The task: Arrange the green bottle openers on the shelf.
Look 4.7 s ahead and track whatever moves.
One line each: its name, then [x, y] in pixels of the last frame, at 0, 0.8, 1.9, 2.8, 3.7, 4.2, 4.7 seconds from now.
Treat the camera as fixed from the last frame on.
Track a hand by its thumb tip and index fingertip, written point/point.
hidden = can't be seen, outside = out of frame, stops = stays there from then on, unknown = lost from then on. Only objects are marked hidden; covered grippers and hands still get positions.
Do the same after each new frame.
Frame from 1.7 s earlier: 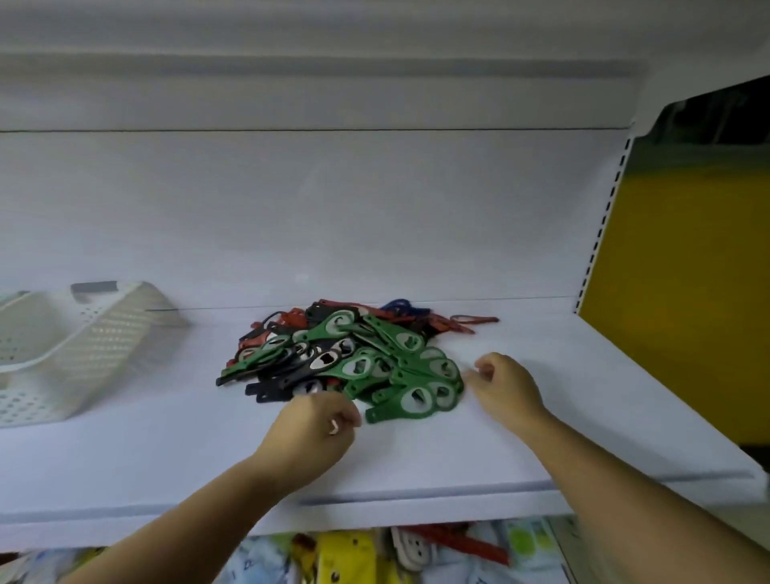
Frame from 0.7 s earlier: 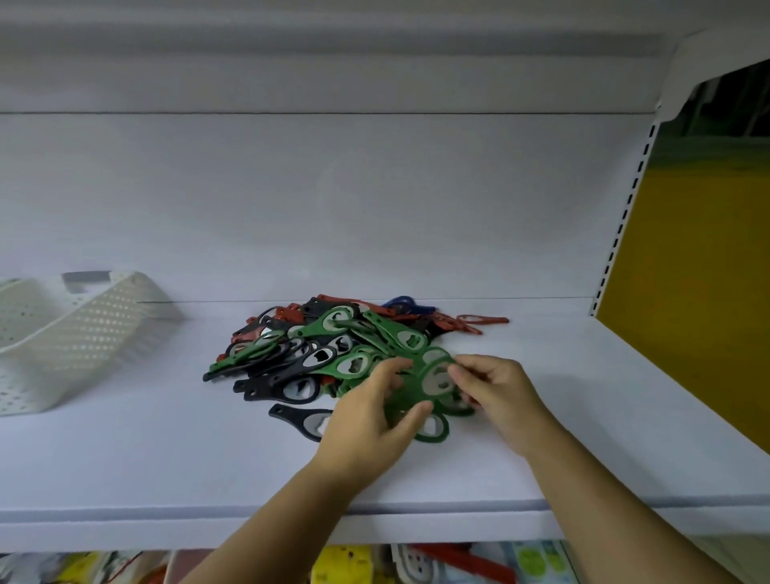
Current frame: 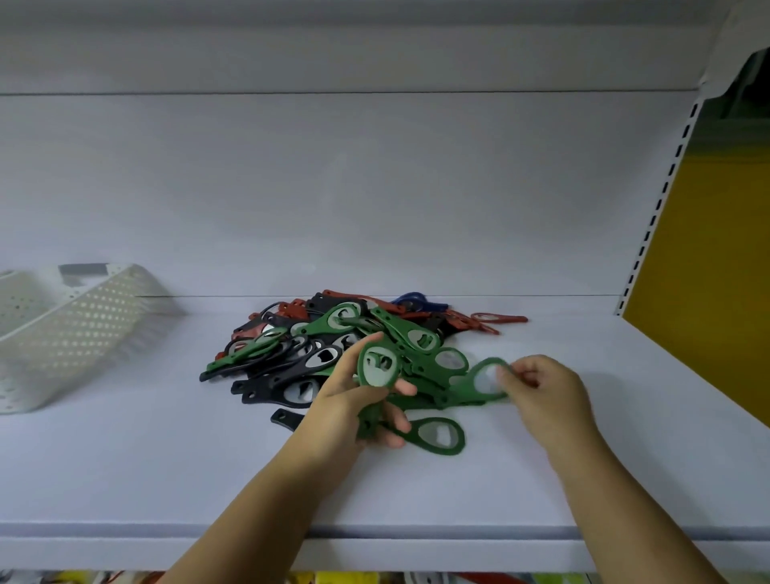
stack of green bottle openers: [375, 379] [403, 415] [405, 410] [384, 425] [453, 395] [539, 357] [559, 371]
left hand: [389, 387]/[393, 335] [418, 416]/[440, 379] [423, 437]/[431, 375] [399, 370]/[414, 376] [490, 365]/[484, 345] [563, 343]/[557, 331] [599, 388]/[586, 343]
right hand: [494, 366]/[501, 374] [436, 391]/[425, 372] [443, 386]/[436, 363] [502, 358]/[499, 353] [528, 395]/[524, 408] [522, 410]/[544, 417] [540, 414]/[554, 425]

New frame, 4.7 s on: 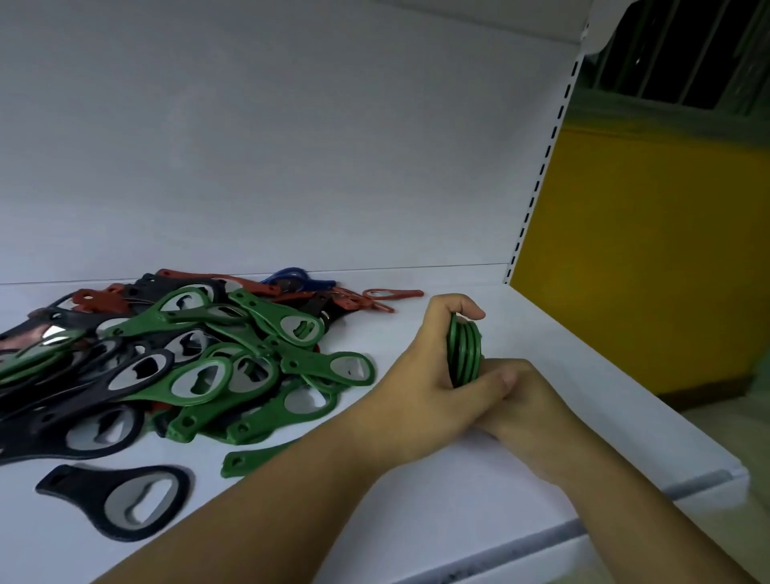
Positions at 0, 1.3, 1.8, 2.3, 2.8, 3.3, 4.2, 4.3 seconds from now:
stack of green bottle openers: [464, 355] [459, 379] [447, 380] [442, 337] [510, 287] stops
left hand: [511, 373]/[495, 319] [485, 400]/[498, 305] [467, 389]/[482, 322] [449, 346]/[436, 271] [453, 390]/[461, 363] [448, 367]/[464, 357] [272, 409]/[295, 401] [265, 400]/[277, 380]
right hand: [443, 406]/[461, 422] [427, 408]/[441, 415] [418, 414]/[428, 414] [444, 386]/[462, 404] [518, 310]/[544, 295] [494, 271]/[534, 288] [340, 400]/[350, 363] [338, 403]/[347, 361]

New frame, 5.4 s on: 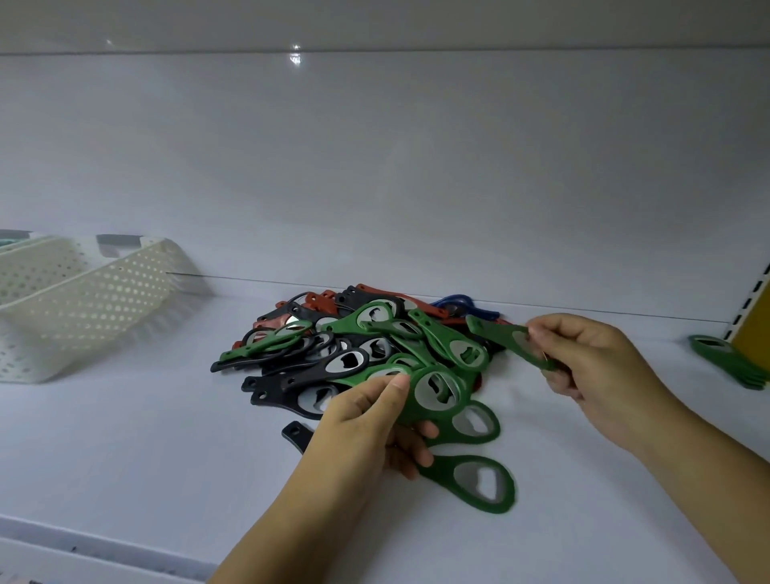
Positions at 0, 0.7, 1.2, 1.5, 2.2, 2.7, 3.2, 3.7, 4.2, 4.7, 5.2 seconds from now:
stack of green bottle openers: [427, 395] [444, 397] [443, 391] [455, 402] [420, 423] [494, 426] [586, 373] [514, 336] [561, 333] [569, 348] [550, 340]
left hand: [409, 374]/[436, 395] [419, 389]/[432, 394] [415, 389]/[429, 387] [441, 403]/[458, 389] [422, 439]/[441, 357] [468, 421]/[463, 378] [585, 387]/[592, 342] [523, 332]/[525, 300] [581, 373]/[585, 326] [573, 393]/[587, 318] [557, 349]/[547, 302]
right hand: [527, 330]/[516, 336] [462, 432]/[476, 407] [535, 327]/[534, 333] [470, 376]/[467, 379] [480, 513]/[471, 454] [519, 351]/[516, 348] [549, 329]/[556, 335] [513, 411]/[506, 412] [521, 404]/[542, 410] [524, 417]/[534, 415] [535, 402]/[538, 408]

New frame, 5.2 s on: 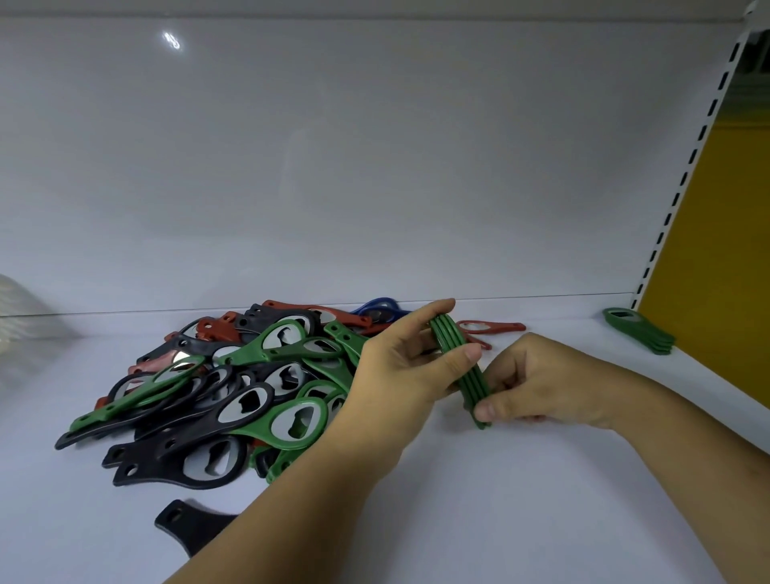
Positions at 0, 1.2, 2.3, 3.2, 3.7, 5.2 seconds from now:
stack of green bottle openers: [461, 367] [729, 384] [744, 401] stops
stack of green bottle openers: hidden hidden hidden [293, 406] [264, 450] [281, 447]
left hand: [483, 354]/[467, 300] [565, 453]/[562, 435] [368, 532]/[347, 557] [238, 407]/[316, 407] [275, 447]/[303, 405] [267, 435]/[307, 413]
right hand: [467, 417]/[471, 422] [738, 416]/outside [312, 364]/[319, 377] [325, 375]/[315, 362] [348, 412]/[325, 389] [331, 451]/[331, 385]

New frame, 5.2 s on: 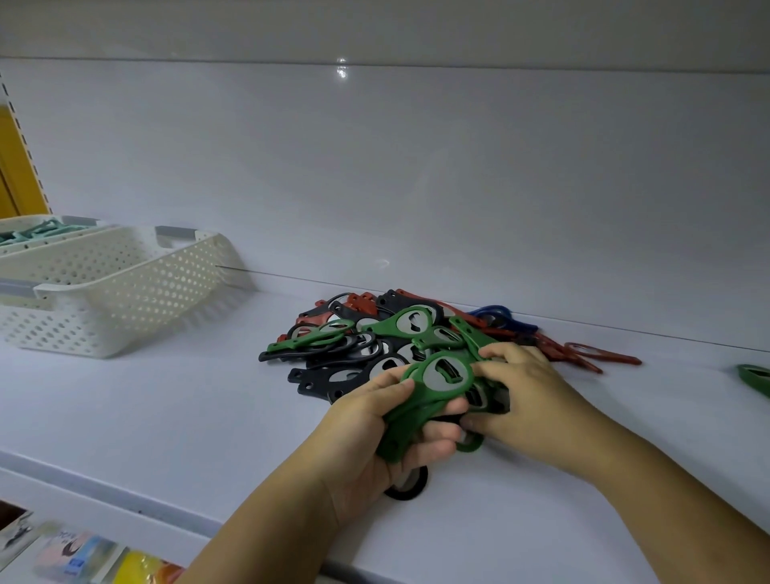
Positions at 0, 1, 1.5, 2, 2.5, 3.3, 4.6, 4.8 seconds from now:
stack of green bottle openers: [427, 395] [390, 392] [376, 402] [386, 401] [381, 404] [611, 449] outside outside
left hand: [419, 383]/[450, 376] [408, 386]/[427, 354] [393, 390]/[396, 327] [370, 333]/[399, 336] [403, 362]/[392, 345] [636, 435]/[631, 419] outside outside
right hand: [453, 415]/[455, 365] [459, 356]/[440, 342] [425, 372]/[417, 347] [422, 371]/[438, 368] [414, 397]/[423, 405] [543, 514]/[582, 542] [698, 566]/[700, 572] [691, 564]/[705, 583]

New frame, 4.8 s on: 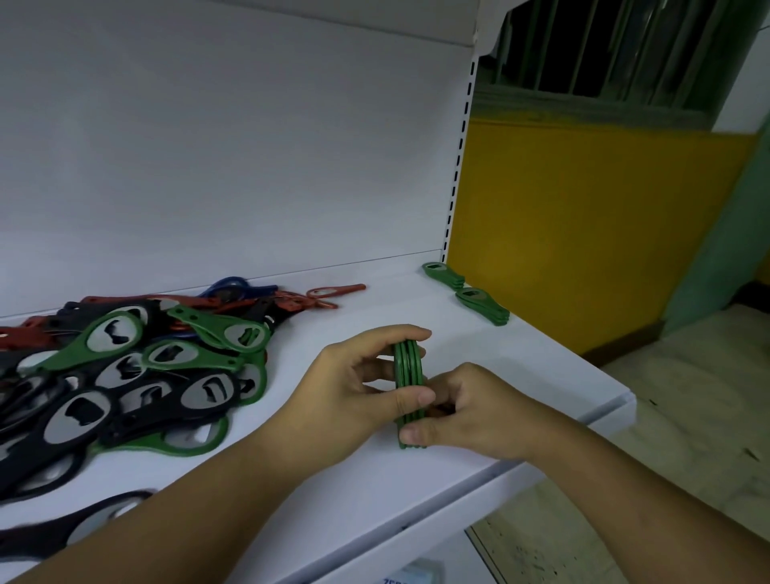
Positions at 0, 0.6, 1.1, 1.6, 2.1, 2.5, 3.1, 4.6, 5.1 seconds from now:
stack of green bottle openers: [409, 388] [398, 374] [525, 357] [548, 349] [544, 351] hidden hidden hidden hidden
green bottle opener: [225, 330] [225, 330] [225, 330] [225, 330] [225, 330] [215, 323] [230, 313] [114, 300] [183, 311]
green bottle opener: hidden hidden hidden hidden hidden hidden hidden [209, 330] [216, 314]
left hand: [431, 397]/[437, 336] [421, 364]/[408, 316] [425, 407]/[420, 367] [413, 406]/[423, 391] [351, 337]/[370, 335] [112, 282]/[134, 271] [234, 289]/[234, 283] [124, 286]/[121, 246] [138, 265]/[180, 259]
right hand: [391, 433]/[406, 439] [404, 415]/[420, 429] [536, 389]/[586, 370] [547, 372]/[600, 340] [369, 345]/[397, 369] [228, 320]/[287, 332] [245, 279]/[262, 311] [218, 347]/[230, 350] [223, 301]/[227, 313]

